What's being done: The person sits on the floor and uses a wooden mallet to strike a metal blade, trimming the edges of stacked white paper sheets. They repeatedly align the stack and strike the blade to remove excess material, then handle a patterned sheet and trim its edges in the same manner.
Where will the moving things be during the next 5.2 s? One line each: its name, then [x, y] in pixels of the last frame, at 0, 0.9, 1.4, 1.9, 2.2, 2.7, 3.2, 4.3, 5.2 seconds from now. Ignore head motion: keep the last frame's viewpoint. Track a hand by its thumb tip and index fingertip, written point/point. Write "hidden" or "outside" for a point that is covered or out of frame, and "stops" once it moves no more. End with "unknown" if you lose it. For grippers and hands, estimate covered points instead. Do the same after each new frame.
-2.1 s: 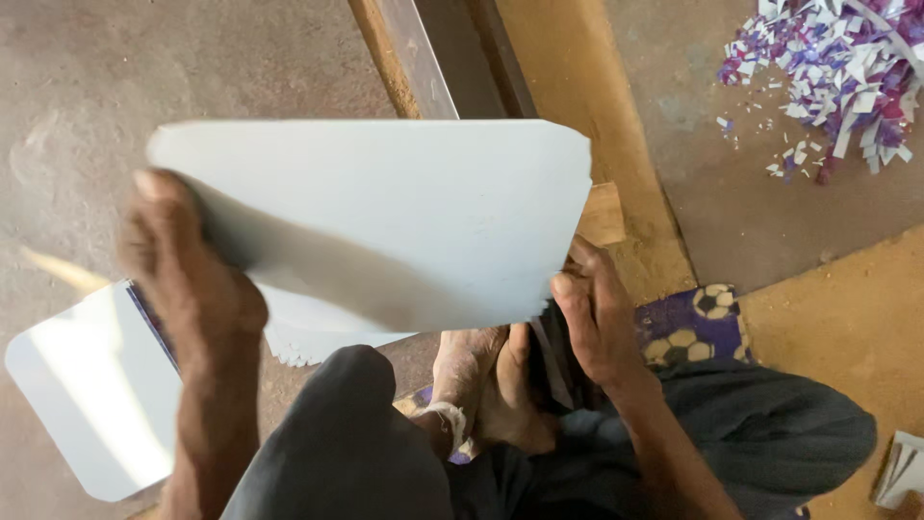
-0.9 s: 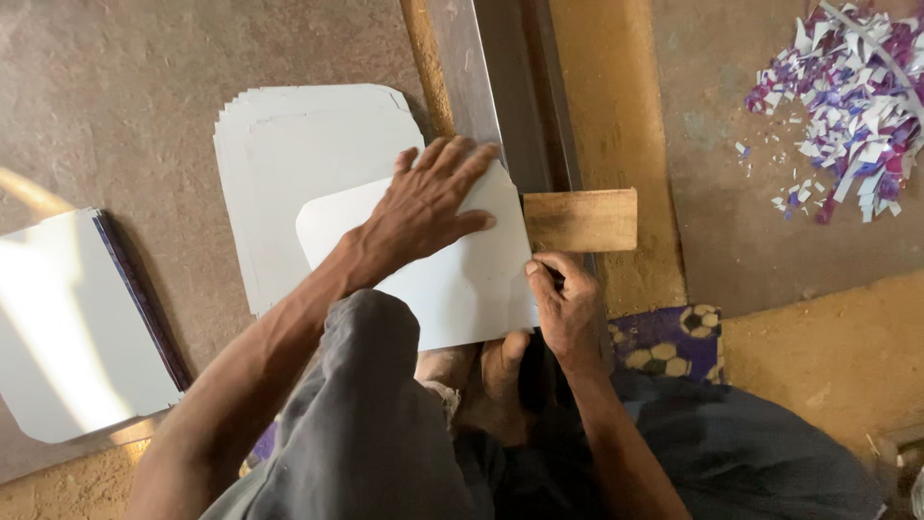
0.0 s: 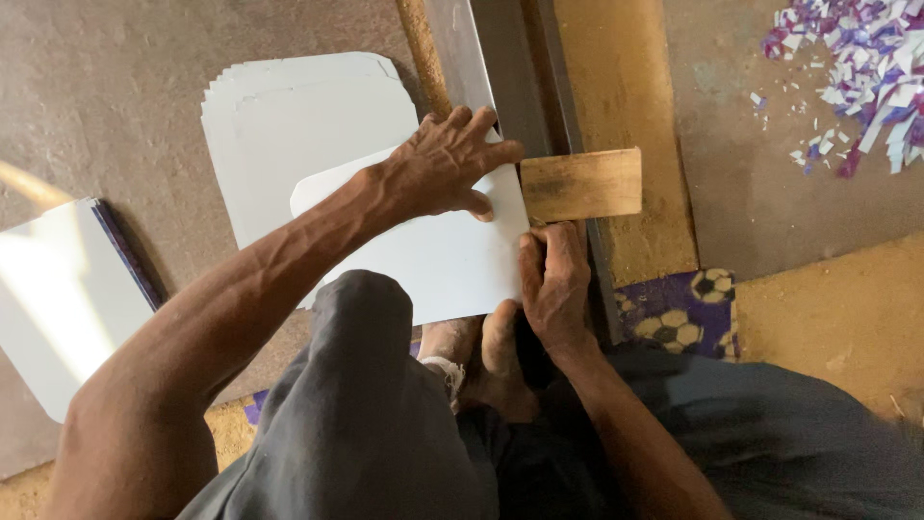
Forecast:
wooden mallet: [579, 192] [624, 209] [608, 209] [606, 232] [726, 261] [637, 217] [621, 209] [675, 238] [620, 237]
left hand: [487, 220]/[520, 159] [488, 227]/[521, 163] [489, 223]/[521, 161] [486, 225]/[515, 164] [487, 225]/[519, 164] [487, 227]/[517, 162] [483, 167]/[483, 119] stops
right hand: [524, 240]/[531, 240] [614, 327]/[593, 327] [601, 326]/[598, 284] [598, 335]/[598, 329] [641, 357]/[614, 348] [621, 328]/[593, 358] [625, 321]/[595, 343] [620, 340]/[601, 347] [618, 349]/[608, 354]

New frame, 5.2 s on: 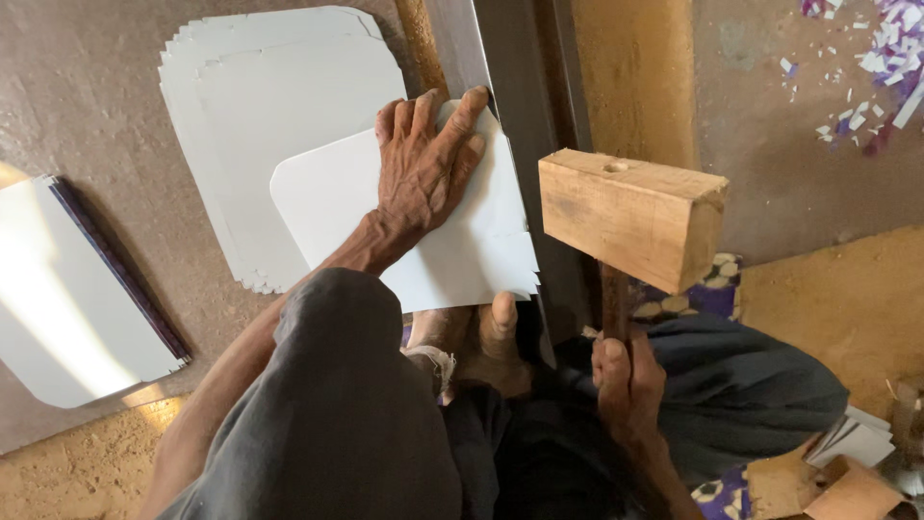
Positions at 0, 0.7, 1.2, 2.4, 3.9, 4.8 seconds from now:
wooden mallet: [628, 231] [710, 359] [606, 214] [726, 177] [617, 160] [843, 135]
right hand: [617, 342]/[606, 344] [596, 348]/[599, 340] [602, 322]/[610, 313] [668, 325]/[656, 314] [613, 305]/[625, 302] [710, 271]/[658, 282]

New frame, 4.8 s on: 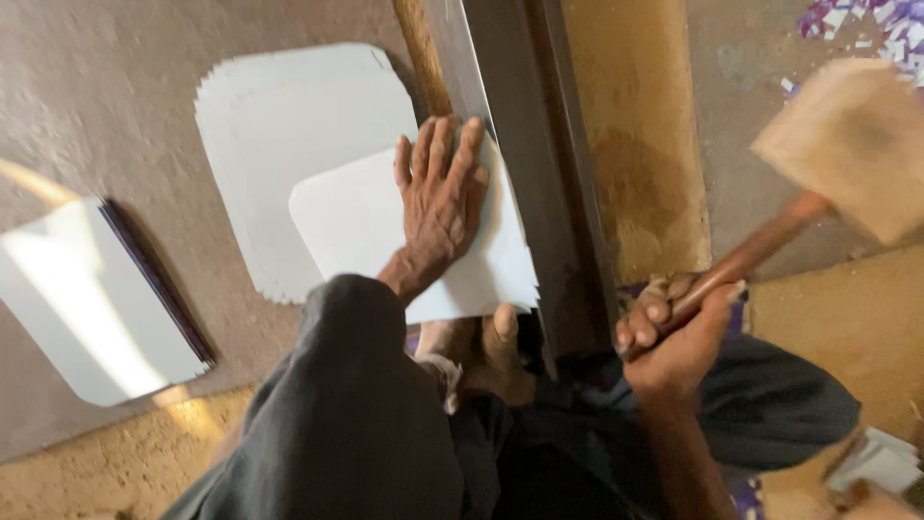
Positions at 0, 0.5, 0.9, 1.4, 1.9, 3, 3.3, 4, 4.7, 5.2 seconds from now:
white sheet with floral patterned reverse: [417, 231] [417, 233] [416, 210] [418, 211] [418, 222] [418, 226] stops
wooden mallet: [845, 159] [585, 201] [651, 234] [673, 313] [719, 322] [818, 309] [665, 192] [557, 238] [807, 245] [802, 441]
left hand: [481, 173]/[475, 122] [505, 183]/[496, 130] [519, 172]/[512, 121] [500, 161]/[501, 133] [479, 160]/[470, 109] [484, 172]/[473, 119] [484, 175]/[473, 120] [480, 177]/[468, 123] [474, 179]/[461, 126] [469, 189]/[456, 135]
right hand: [715, 291]/[663, 302] [593, 312]/[579, 341] [623, 354]/[589, 370] [630, 441]/[609, 428] [624, 384]/[606, 362] [689, 410]/[655, 379] [645, 339]/[629, 343] [606, 353]/[611, 363] [692, 366]/[648, 356] [690, 359]/[656, 369]

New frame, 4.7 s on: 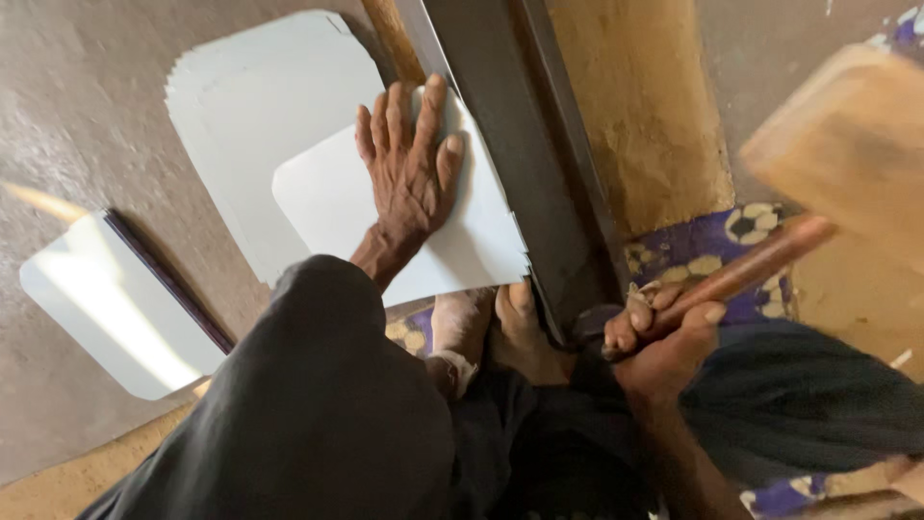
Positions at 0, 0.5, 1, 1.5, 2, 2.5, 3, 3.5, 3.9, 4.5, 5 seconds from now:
wooden mallet: [852, 162] [840, 391] [576, 161] [802, 130] [634, 227] [691, 224] [703, 198] [658, 198] [668, 158] [832, 128] [662, 151]
left hand: [455, 137]/[434, 80] [451, 149]/[430, 91] [448, 149]/[426, 95] [450, 151]/[429, 96] [451, 159]/[441, 106] [460, 144]/[438, 89] [472, 135]/[455, 76] [483, 151]/[465, 89] [482, 163]/[454, 99] [468, 177]/[439, 116] [462, 186]/[434, 127]
right hand: [719, 316]/[668, 309] [704, 308]/[669, 322] [617, 275]/[605, 292] [701, 271]/[657, 287] [628, 333]/[612, 340] [644, 366]/[665, 356] [639, 337]/[659, 309] [624, 343]/[633, 346] [658, 293]/[630, 306] [730, 283]/[666, 287] [638, 274]/[611, 306]

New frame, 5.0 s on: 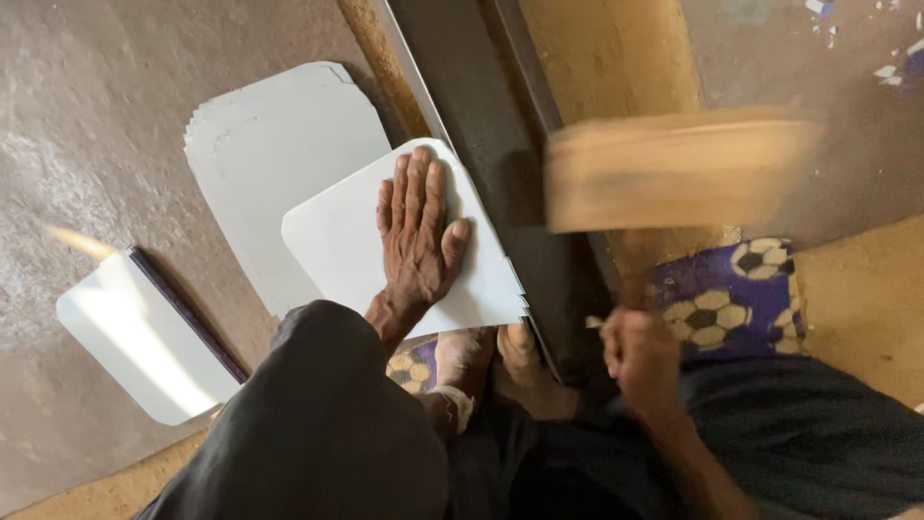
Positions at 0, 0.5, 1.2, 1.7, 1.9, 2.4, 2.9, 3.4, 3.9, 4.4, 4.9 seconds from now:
white sheet with floral patterned reverse: [407, 243] [409, 242] [414, 237] [427, 230] [425, 231] [425, 231] [413, 242] stops
wooden mallet: [664, 185] [843, 134] [637, 189] [635, 171] [604, 219] [657, 189] [649, 200] [638, 195] [764, 191] [555, 167] [577, 217]
left hand: [462, 223]/[434, 165] [463, 224]/[433, 167] [465, 199]/[434, 142] [475, 191]/[450, 132] [471, 191]/[448, 132] [473, 197]/[449, 139] [456, 208]/[432, 151] [463, 201]/[435, 149] [447, 207]/[423, 157] [445, 213]/[423, 163] [422, 150]/[412, 168]
right hand: [641, 311]/[615, 340] [733, 291]/[672, 299] [647, 343]/[656, 331] [656, 337]/[669, 319] [629, 364]/[628, 340] [656, 350]/[668, 336] [651, 332]/[626, 348] [647, 330]/[615, 347] [677, 330]/[641, 341] [602, 309]/[584, 287] [613, 332]/[599, 362]

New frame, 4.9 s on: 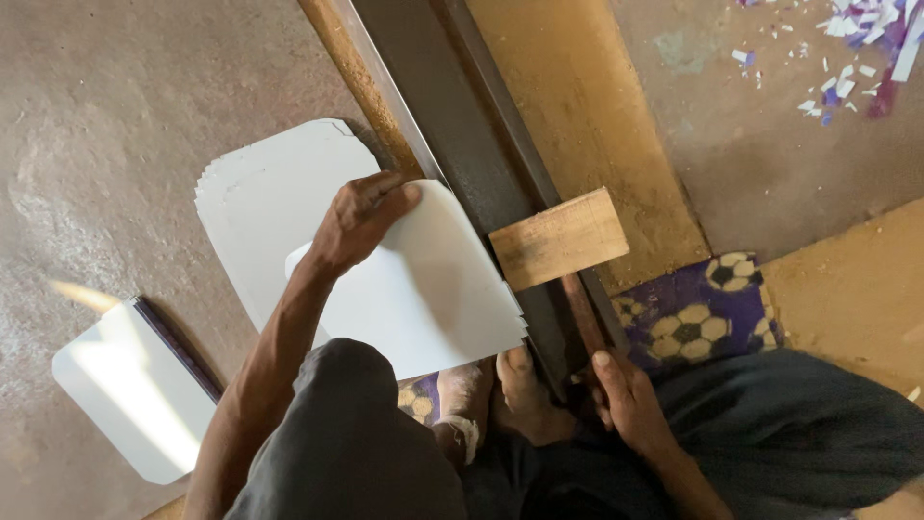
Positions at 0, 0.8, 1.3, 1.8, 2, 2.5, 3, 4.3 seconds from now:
white sheet with floral patterned reverse: [409, 282] [372, 268] [375, 269] [372, 271] [375, 268] [358, 258] [463, 178] [449, 223]
wooden mallet: [560, 247] [651, 233] [883, 217] [596, 221] [854, 181] [576, 220] [603, 229] [603, 229]
left hand: [416, 192]/[407, 209] [465, 219]/[466, 207] [462, 221]/[460, 215] [461, 219]/[456, 190] [462, 219]/[458, 208] [455, 211]/[442, 189] [434, 315]/[457, 312] [533, 257]/[549, 218]
right hand: [604, 352]/[593, 384] [641, 363]/[624, 370] [738, 351]/[684, 344] [632, 334]/[615, 367] [730, 334]/[684, 332] [608, 343]/[609, 350] [673, 263]/[641, 251] [563, 300]/[565, 302]

